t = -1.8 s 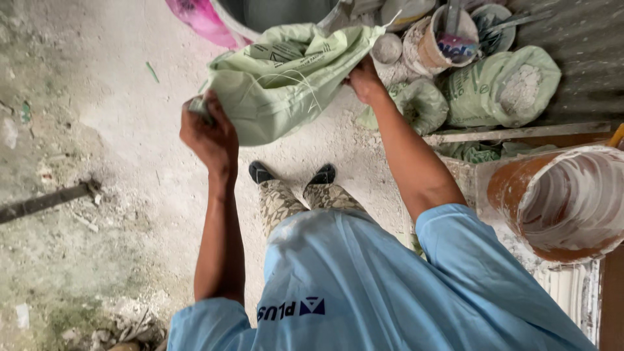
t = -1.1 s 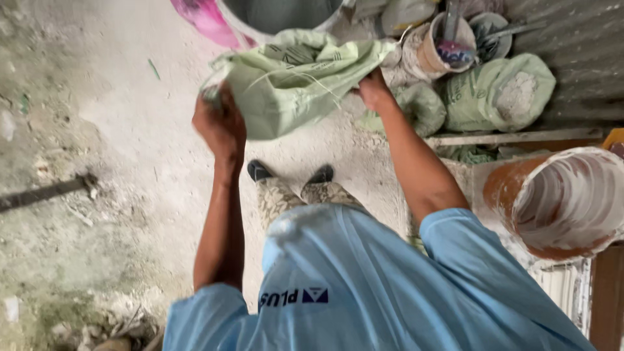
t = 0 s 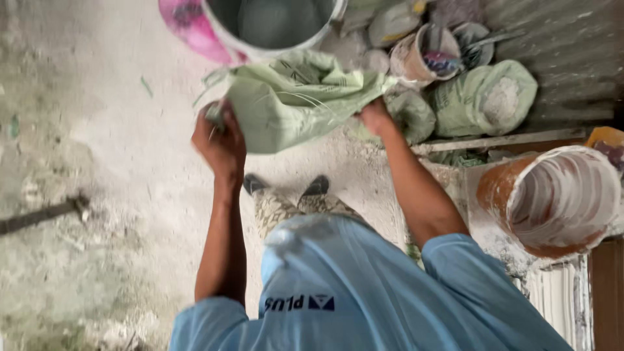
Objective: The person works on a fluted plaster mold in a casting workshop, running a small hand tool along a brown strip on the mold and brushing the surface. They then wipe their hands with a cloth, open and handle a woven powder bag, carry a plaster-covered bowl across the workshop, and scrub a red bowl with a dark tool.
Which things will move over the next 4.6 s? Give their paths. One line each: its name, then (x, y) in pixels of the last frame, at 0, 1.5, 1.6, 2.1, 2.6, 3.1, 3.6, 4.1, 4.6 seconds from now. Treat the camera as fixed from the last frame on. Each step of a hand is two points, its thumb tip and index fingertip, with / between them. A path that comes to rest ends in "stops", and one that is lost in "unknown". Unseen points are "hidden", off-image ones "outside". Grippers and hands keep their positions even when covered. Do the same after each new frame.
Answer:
large pale green woven sack: (293, 100) (329, 89) (340, 102) (375, 135) (376, 131) (378, 120) (378, 118) (334, 114) (249, 94)
left hand: (231, 98)/(230, 96) (323, 134)/(318, 98) (318, 132)/(319, 99) (307, 129)/(335, 113) (328, 107)/(348, 78) (365, 136)/(379, 127) (342, 160)/(364, 145) (279, 88)/(286, 94) (219, 45)/(233, 47)
right hand: (348, 83)/(353, 66) (378, 133)/(398, 116) (389, 150)/(422, 141) (411, 190)/(433, 192) (402, 175)/(434, 171) (408, 170)/(435, 168) (410, 172)/(435, 170) (427, 134)/(430, 121) (357, 117)/(360, 106)

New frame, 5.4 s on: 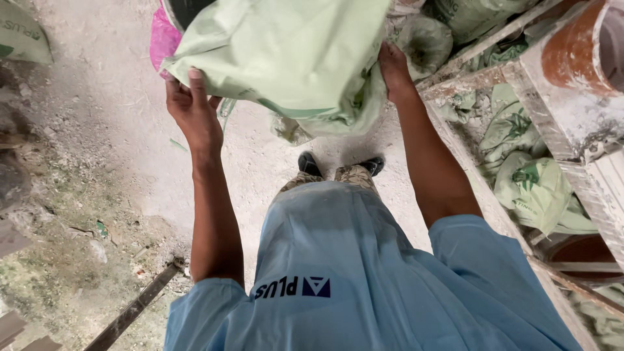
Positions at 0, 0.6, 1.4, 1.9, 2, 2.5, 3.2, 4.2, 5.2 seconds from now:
large pale green woven sack: (288, 59) (312, 54) (314, 41) (361, 71) (365, 85) (356, 44) (354, 18) stops
small green sack with rolled rim: (288, 130) (288, 130) (288, 130) (288, 130) (288, 130) (288, 130) (295, 111) (319, 106) (319, 110)
left hand: (192, 63)/(192, 51) (219, 62)/(224, 58) (268, 65)/(247, 47) (362, 74)/(341, 47) (361, 81)/(342, 62) (355, 31)/(335, 22) (283, 110)/(267, 112) (300, 99)/(283, 100) (290, 103)/(294, 100)
right hand: (374, 24)/(360, 25) (378, 28)/(370, 26) (421, 33)/(422, 23) (446, 39)/(432, 36) (444, 62)/(426, 60) (420, 133)/(412, 133) (303, 108)/(319, 93) (344, 88)/(354, 78) (328, 105)/(333, 98)

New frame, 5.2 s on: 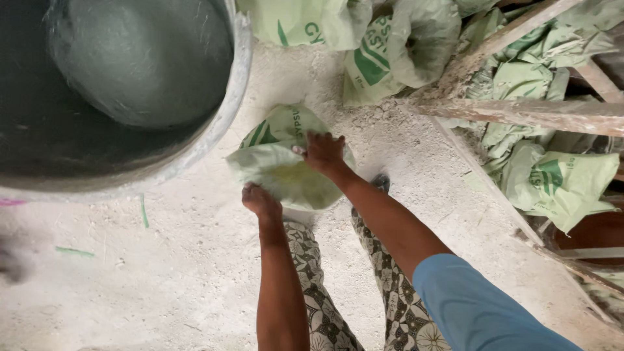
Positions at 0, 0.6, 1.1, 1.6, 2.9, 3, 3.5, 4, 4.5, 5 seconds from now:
small green sack with rolled rim: (291, 159) (286, 171) (295, 166) (295, 166) hidden hidden hidden hidden hidden hidden
left hand: (243, 169)/(250, 161) (250, 194)/(243, 188) (298, 245)/(288, 232) (532, 206)/(513, 194) outside outside outside outside outside outside
right hand: (301, 147)/(305, 131) (306, 104)/(345, 92) (427, 210)/(418, 216) outside/(608, 278) outside outside outside outside outside outside

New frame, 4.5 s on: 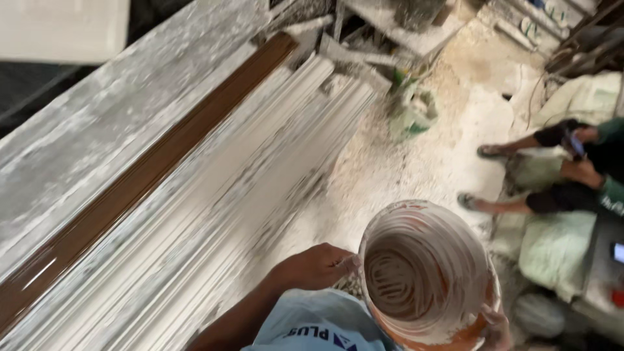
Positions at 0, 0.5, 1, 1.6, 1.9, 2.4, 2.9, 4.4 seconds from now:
plaster-coated orange bucket: (427, 276) (480, 119) (516, 38) outside outside outside outside outside
left hand: (359, 261)/(359, 273) (449, 100)/(435, 126) (496, 11)/(482, 35) outside outside outside outside outside/(534, 2)
right hand: (488, 301)/(493, 275) (524, 124)/(519, 114) (549, 41)/(538, 40) outside outside outside outside outside

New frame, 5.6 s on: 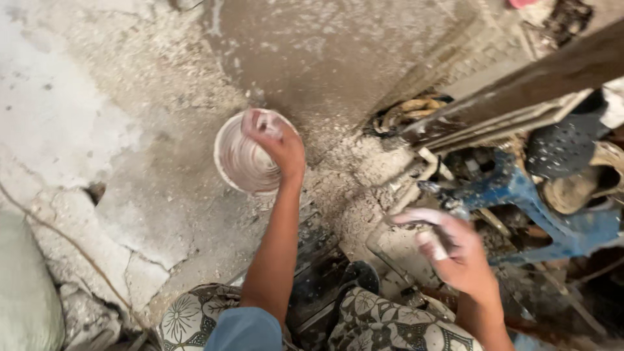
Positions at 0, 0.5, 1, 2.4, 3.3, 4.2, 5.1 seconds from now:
pink-red plastic water dipper: (524, 3) hidden hidden (404, 195) (408, 195) (408, 194) (411, 191)
right hand: (416, 236)/(401, 210) (432, 224)/(431, 192) (433, 233)/(438, 204) (434, 197)/(448, 197) stops

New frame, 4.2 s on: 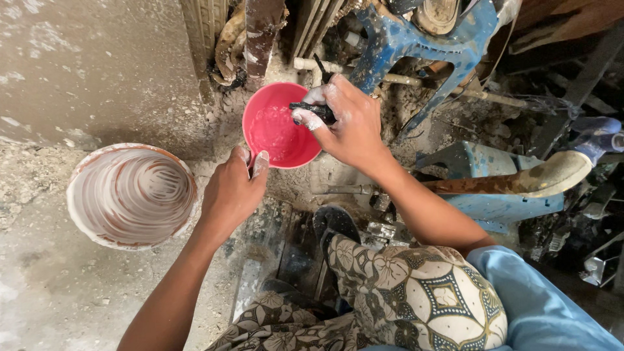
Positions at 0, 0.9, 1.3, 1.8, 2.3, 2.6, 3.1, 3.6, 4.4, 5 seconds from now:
pink-red plastic water dipper: (283, 125) (283, 120) (283, 119) (285, 119) (287, 119) (286, 120) (286, 119) (301, 124) stops
left hand: (264, 158)/(248, 163) (263, 151)/(247, 161) (263, 150)/(249, 156) (265, 147)/(252, 153) (267, 147)/(254, 155) (266, 148)/(253, 156) (265, 149)/(253, 160) (279, 156)/(271, 162) (287, 158)/(277, 167) (284, 160)/(275, 169)
right hand: (297, 115)/(311, 102) (297, 114)/(311, 102) (295, 113)/(309, 102) (293, 119)/(313, 104) (298, 118)/(309, 104) (297, 119)/(310, 105) (324, 103)/(316, 96) (342, 102)/(327, 92) (349, 110)/(337, 97) (352, 116)/(332, 100)

